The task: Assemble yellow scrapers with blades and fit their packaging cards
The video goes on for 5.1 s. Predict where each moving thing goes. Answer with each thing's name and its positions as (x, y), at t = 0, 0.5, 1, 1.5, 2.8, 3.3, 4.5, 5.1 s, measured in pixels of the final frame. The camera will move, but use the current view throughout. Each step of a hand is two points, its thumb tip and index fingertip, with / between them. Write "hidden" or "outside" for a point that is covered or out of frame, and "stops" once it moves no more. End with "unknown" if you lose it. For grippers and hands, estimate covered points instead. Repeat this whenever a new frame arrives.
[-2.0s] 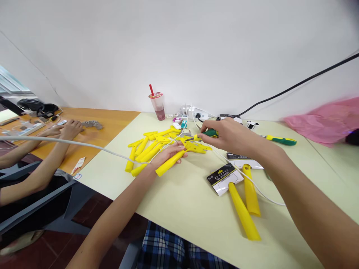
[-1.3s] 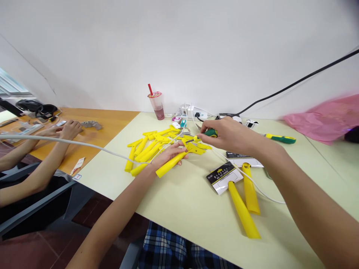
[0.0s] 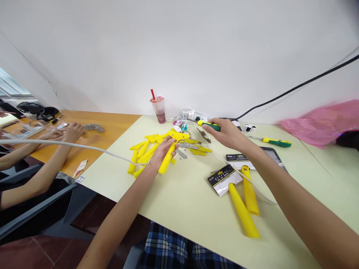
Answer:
yellow scraper handle: (171, 151) (165, 147) (167, 149) (173, 153) (172, 154) (172, 154) (170, 152) (170, 151)
green and yellow screwdriver: (204, 124) (194, 138) (198, 135) (211, 115) (205, 121) (209, 121) (220, 115) (209, 122)
metal scraper blade: (188, 146) (188, 146) (188, 143) (195, 131) (185, 133) (191, 135) (201, 134) (196, 137)
left hand: (176, 139)/(170, 138) (168, 137)/(163, 136) (171, 137)/(166, 137) (176, 143)/(172, 139) (178, 144)/(175, 140) (178, 143)/(175, 141) (173, 140)/(170, 140) (172, 140)/(168, 139)
right hand: (202, 127)/(208, 133) (189, 145)/(196, 144) (196, 146)/(198, 143) (198, 129)/(208, 124) (192, 136)/(204, 131) (197, 137)/(207, 134) (206, 136)/(222, 127) (201, 141)/(210, 133)

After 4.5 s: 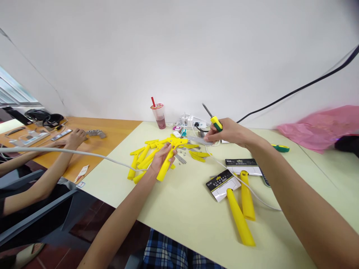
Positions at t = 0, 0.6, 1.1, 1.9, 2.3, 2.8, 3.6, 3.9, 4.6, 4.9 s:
yellow scraper handle: (169, 157) (169, 157) (170, 159) (180, 170) (180, 171) (180, 170) (175, 164) stops
green and yellow screwdriver: (215, 122) (206, 129) (206, 129) (201, 131) (200, 130) (200, 131) stops
metal scraper blade: (197, 140) (192, 143) (191, 143) (184, 148) (183, 148) (184, 149) (186, 145) stops
left hand: (172, 146)/(169, 145) (171, 146)/(167, 144) (175, 149)/(173, 146) (186, 164)/(189, 156) (187, 165)/(188, 159) (187, 164)/(189, 156) (182, 154)/(180, 149) stops
right hand: (203, 142)/(218, 133) (199, 146)/(207, 139) (199, 147)/(208, 139) (193, 146)/(201, 142) (192, 146)/(202, 141) (193, 148)/(200, 143) (193, 148)/(202, 142) stops

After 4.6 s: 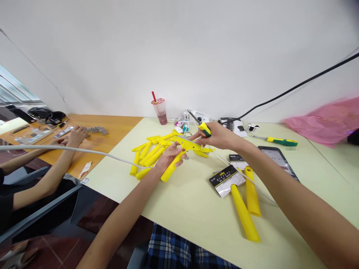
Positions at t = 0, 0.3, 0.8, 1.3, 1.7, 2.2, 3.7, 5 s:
green and yellow screwdriver: (204, 129) (205, 129) (203, 125) (197, 131) (196, 131) (195, 132) (179, 131) (183, 132)
left hand: (184, 149)/(180, 144) (184, 150)/(180, 145) (182, 146)/(179, 142) (180, 143)/(175, 141) (181, 144)/(177, 142) (182, 144)/(177, 142) (182, 146)/(177, 142) (178, 143)/(173, 140)
right hand: (197, 143)/(207, 136) (198, 143)/(208, 136) (194, 132)/(205, 134) (196, 133)/(199, 133) (195, 134)/(196, 132) (195, 134)/(196, 132) (176, 133)/(175, 130) (181, 134)/(176, 129)

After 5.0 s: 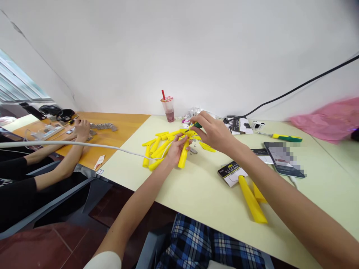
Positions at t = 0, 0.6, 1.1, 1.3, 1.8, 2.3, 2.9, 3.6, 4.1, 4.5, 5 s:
yellow scraper handle: (185, 149) (188, 151) (189, 153) (191, 154) (190, 154) (190, 153) (183, 146) (180, 145) (180, 145) (183, 147) (187, 151)
green and yellow screwdriver: (196, 126) (196, 125) (198, 123) (201, 124) (201, 124) (199, 124) (198, 121) (195, 134) (195, 136) (206, 123) (211, 119)
left hand: (189, 137)/(183, 134) (193, 140)/(187, 137) (195, 141)/(189, 138) (197, 142)/(190, 139) (196, 141)/(189, 139) (196, 141)/(188, 139) (187, 135)/(181, 135) (182, 133)/(176, 130) (182, 133)/(176, 130) (187, 136)/(182, 134) (193, 140)/(187, 139)
right hand: (194, 127)/(189, 122) (196, 129)/(188, 122) (198, 127)/(192, 122) (196, 127)/(194, 123) (198, 126)/(194, 121) (198, 129)/(194, 124) (196, 126)/(194, 124) (191, 141)/(192, 138) (190, 142)/(191, 138) (200, 129)/(201, 125) (203, 123)/(206, 119)

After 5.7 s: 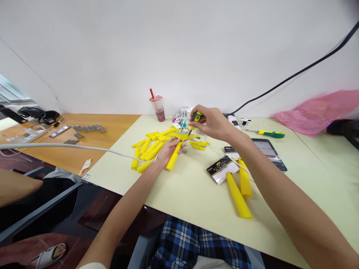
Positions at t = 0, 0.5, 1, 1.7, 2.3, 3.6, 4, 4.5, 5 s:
green and yellow screwdriver: (196, 118) (196, 118) (195, 120) (191, 127) (195, 123) (193, 124) (195, 122) (193, 122) (191, 123)
right hand: (189, 124)/(192, 120) (189, 125)/(192, 121) (189, 126)/(191, 122) (189, 132)/(188, 131) (194, 125)/(189, 121) (194, 127)/(191, 124) (194, 125)/(193, 120) (192, 127)/(190, 122) (188, 125)/(188, 123)

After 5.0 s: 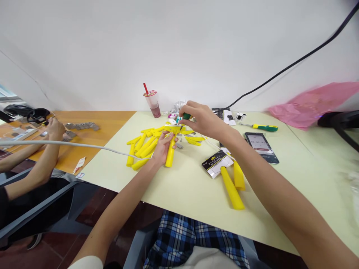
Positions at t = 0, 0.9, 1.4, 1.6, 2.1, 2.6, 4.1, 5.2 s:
yellow scraper handle: (171, 146) (172, 147) (172, 148) (172, 149) (168, 145) (169, 145) (169, 145) (166, 76)
green and yellow screwdriver: (185, 118) (185, 117) (184, 118) (185, 118) (186, 118) (187, 116) (202, 123) (207, 103)
packaging card with brown back: hidden hidden hidden hidden hidden hidden (197, 122) (191, 110)
left hand: (176, 135)/(169, 133) (176, 135)/(169, 133) (177, 135)/(171, 134) (177, 135)/(171, 134) (172, 133)/(166, 131) (173, 133)/(167, 132) (171, 130)/(169, 130) (153, 56)/(157, 49)
right hand: (182, 121)/(181, 119) (181, 121)/(181, 117) (180, 122)/(180, 117) (183, 122)/(180, 115) (184, 124)/(185, 118) (184, 122)/(187, 116) (199, 126)/(204, 124) (200, 109)/(209, 109)

